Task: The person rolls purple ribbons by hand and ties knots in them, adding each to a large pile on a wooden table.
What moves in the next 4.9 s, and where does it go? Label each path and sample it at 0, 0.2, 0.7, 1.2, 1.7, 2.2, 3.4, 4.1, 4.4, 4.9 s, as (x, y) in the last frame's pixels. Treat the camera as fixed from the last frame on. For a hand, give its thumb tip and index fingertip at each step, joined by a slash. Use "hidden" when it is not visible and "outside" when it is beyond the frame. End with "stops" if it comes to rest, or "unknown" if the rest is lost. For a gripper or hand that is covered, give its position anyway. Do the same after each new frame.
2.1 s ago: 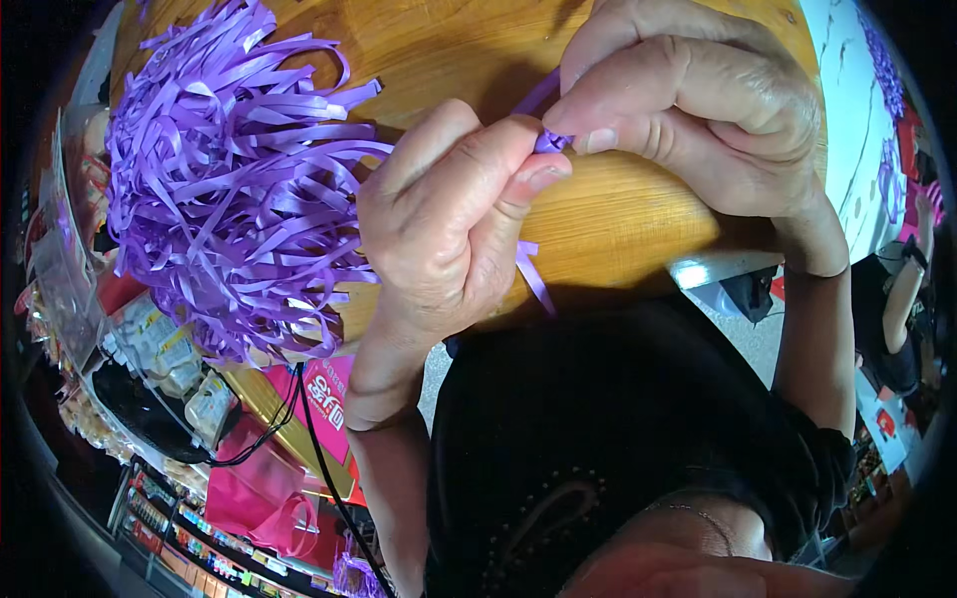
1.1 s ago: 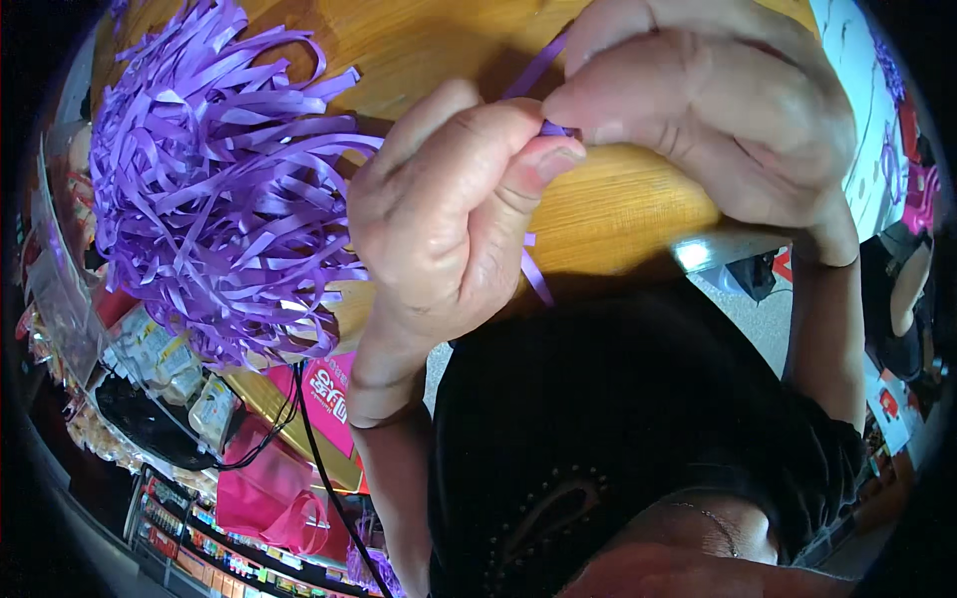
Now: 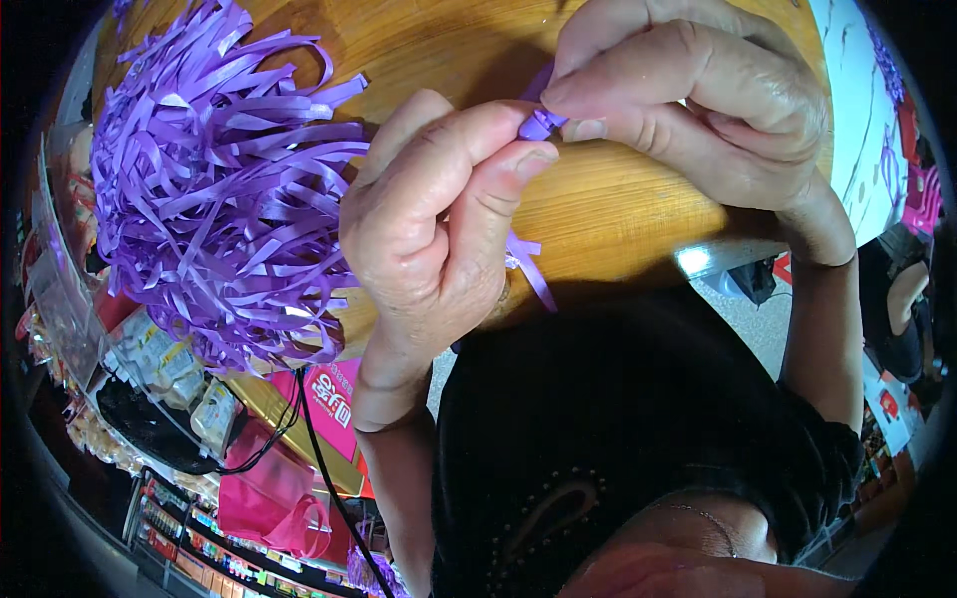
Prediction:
purple ribbon with clasp ends: (540, 124) (541, 126) (544, 118) (538, 122) (551, 140) (549, 138) (543, 133) (545, 124) (528, 117) (528, 138)
left hand: (542, 145)/(522, 109) (523, 160)/(511, 115) (520, 154)/(512, 108) (525, 148)/(512, 106) (552, 164)/(528, 124) (546, 162)/(534, 142) (536, 151)/(530, 133) (527, 148)/(524, 111) (523, 138)/(518, 115) (462, 125)/(471, 74)
right hand: (582, 142)/(562, 110) (580, 145)/(569, 125) (595, 147)/(590, 130) (582, 111)/(575, 120) (589, 155)/(564, 137) (580, 193)/(548, 139) (573, 137)/(555, 97) (597, 167)/(542, 101) (542, 148)/(474, 45) (587, 100)/(559, 54)

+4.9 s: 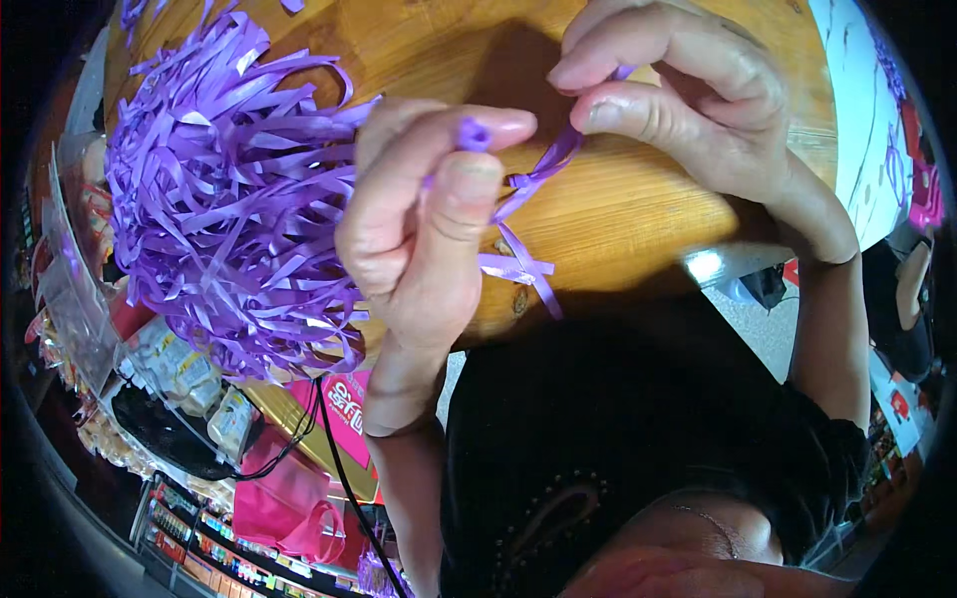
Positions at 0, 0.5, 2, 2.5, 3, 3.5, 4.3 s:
purple ribbon with clasp ends: (546, 164) (493, 190) (570, 169) (562, 159) (568, 164) (571, 172) (582, 175)
left hand: (486, 156)/(491, 102) (401, 158)/(432, 122) (510, 135)/(521, 109) (542, 150)/(527, 125) (565, 175)/(550, 147) (568, 181)/(553, 156) (577, 199)/(562, 169)
right hand: (600, 126)/(574, 83) (533, 168)/(510, 138) (613, 100)/(618, 52) (603, 178)/(597, 142) (598, 182)/(592, 163) (595, 204)/(592, 181) (609, 198)/(597, 177)

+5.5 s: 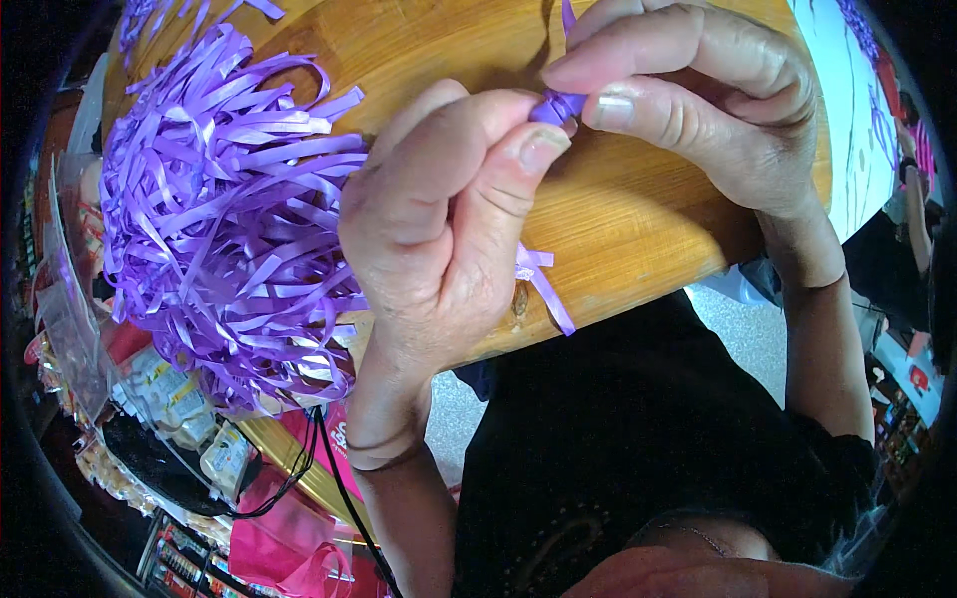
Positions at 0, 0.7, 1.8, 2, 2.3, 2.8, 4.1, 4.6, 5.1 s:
purple ribbon with clasp ends: (556, 108) (556, 127) (544, 120) (547, 117) (549, 115) (555, 110) (563, 129) (587, 156) (591, 144)
left hand: (524, 135)/(528, 102) (546, 152)/(533, 111) (533, 131)/(523, 106) (528, 155)/(529, 101) (532, 156)/(523, 98) (521, 163)/(513, 105) (539, 160)/(548, 126) (584, 174)/(558, 148) (582, 174)/(556, 126)
right hand: (593, 129)/(551, 88) (591, 150)/(586, 114) (589, 135)/(591, 118) (584, 139)/(588, 113) (598, 139)/(598, 115) (596, 130)/(600, 109) (604, 135)/(598, 121) (631, 150)/(616, 132) (642, 185)/(624, 156)

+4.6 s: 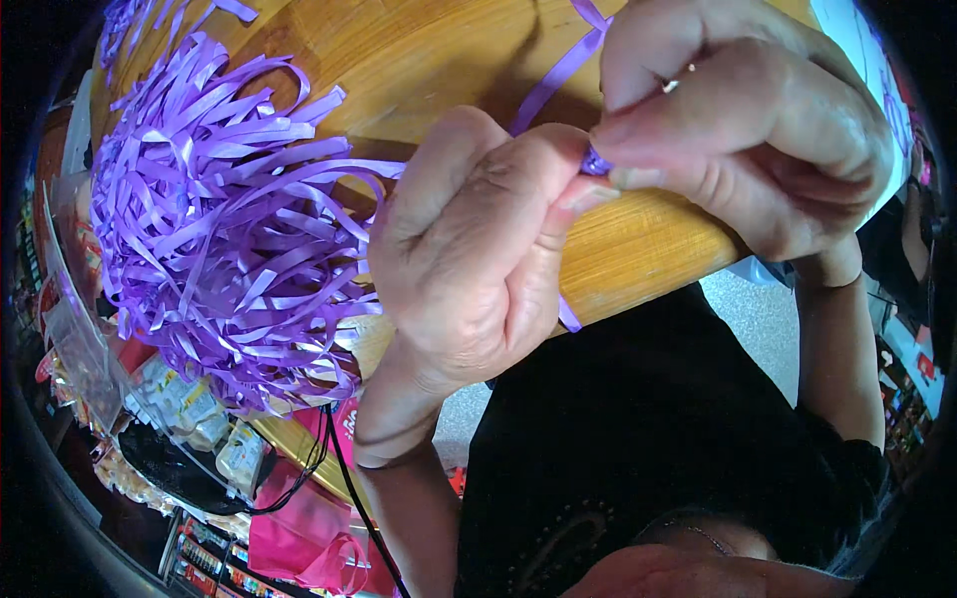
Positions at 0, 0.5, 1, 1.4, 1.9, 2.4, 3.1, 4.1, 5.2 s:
purple ribbon with clasp ends: (592, 158) (596, 148) (576, 153) (574, 160) (581, 163) (554, 119) (587, 168) (547, 83) (659, 158)
left hand: (589, 175)/(559, 146) (586, 182)/(557, 123) (579, 181)/(536, 140) (579, 184)/(541, 158) (586, 199)/(553, 154) (529, 152)/(517, 107) (597, 180)/(547, 168) (526, 131)/(545, 111) (511, 192)/(542, 96)
right hand: (642, 154)/(625, 136) (655, 198)/(635, 171) (627, 166)/(606, 140) (602, 179)/(556, 128) (620, 156)/(624, 153) (588, 149)/(560, 80) (625, 169)/(597, 142) (606, 83)/(537, 36) (680, 94)/outside

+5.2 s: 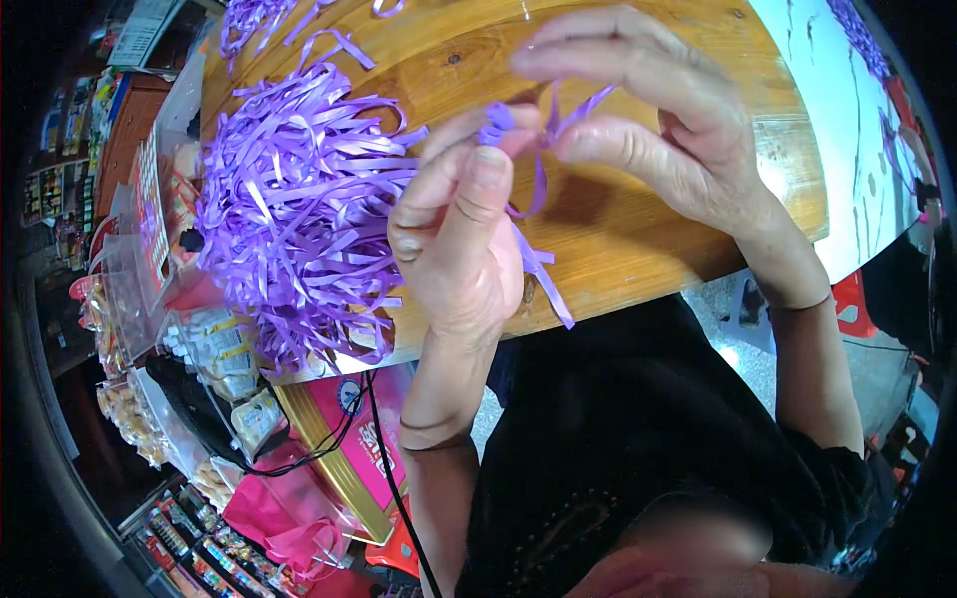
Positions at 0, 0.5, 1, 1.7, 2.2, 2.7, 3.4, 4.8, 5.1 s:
purple ribbon with clasp ends: (544, 141) (550, 181) (582, 132) (572, 134) (575, 135) (577, 150) (593, 137) (592, 182) (577, 180)
left hand: (494, 159)/(508, 126) (500, 177)/(517, 153) (481, 148)/(458, 103) (563, 165)/(541, 127) (575, 163)/(556, 133) (571, 171)/(557, 147) (584, 167)/(569, 143) (595, 208)/(580, 171) (580, 198)/(569, 164)
right hand: (531, 112)/(518, 62) (575, 173)/(556, 146) (652, 74)/(644, 49) (602, 162)/(584, 128) (606, 158)/(582, 124) (605, 170)/(589, 136) (593, 168)/(575, 120) (641, 215)/(590, 151) (635, 202)/(581, 144)

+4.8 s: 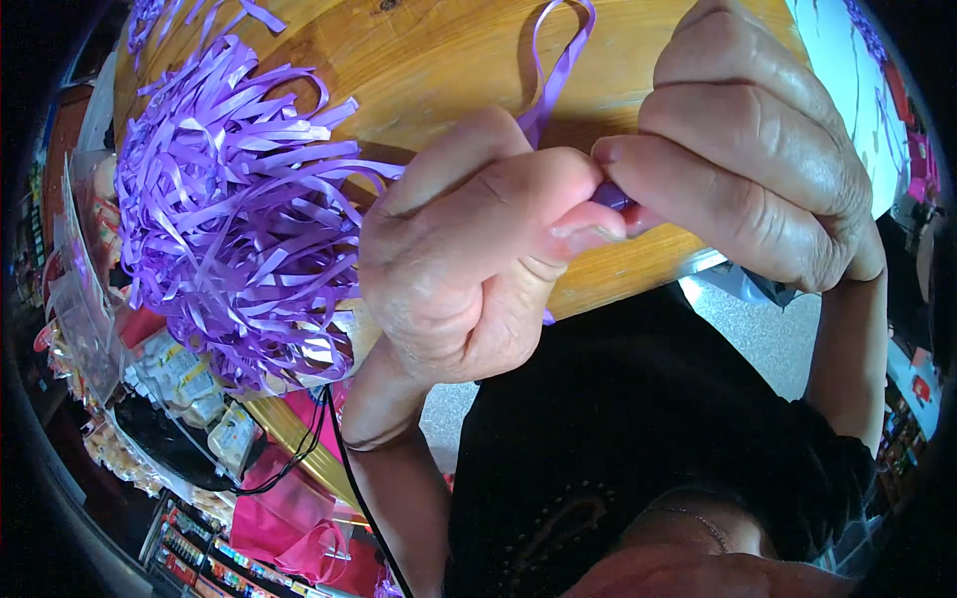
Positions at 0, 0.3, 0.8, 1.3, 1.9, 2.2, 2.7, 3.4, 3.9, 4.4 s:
purple ribbon with clasp ends: (607, 191) (588, 191) (485, 95) (457, 109) (538, 143) (555, 157) (516, 92) (752, 6) hidden outside
left hand: (613, 237)/(589, 174) (598, 231)/(576, 167) (467, 140)/(478, 125) (493, 138)/(467, 121) (559, 175)/(534, 137) (563, 175)/(543, 143) (531, 132)/(496, 101) (411, 129)/(408, 93) (514, 148)/(517, 135) (585, 192)/(576, 155)
right hand: (659, 225)/(616, 154) (656, 211)/(602, 142) (601, 174)/(506, 57) (534, 163)/(451, 86) (551, 177)/(568, 151) (550, 145)/(565, 185) (573, 121)/(523, 66) outside unknown

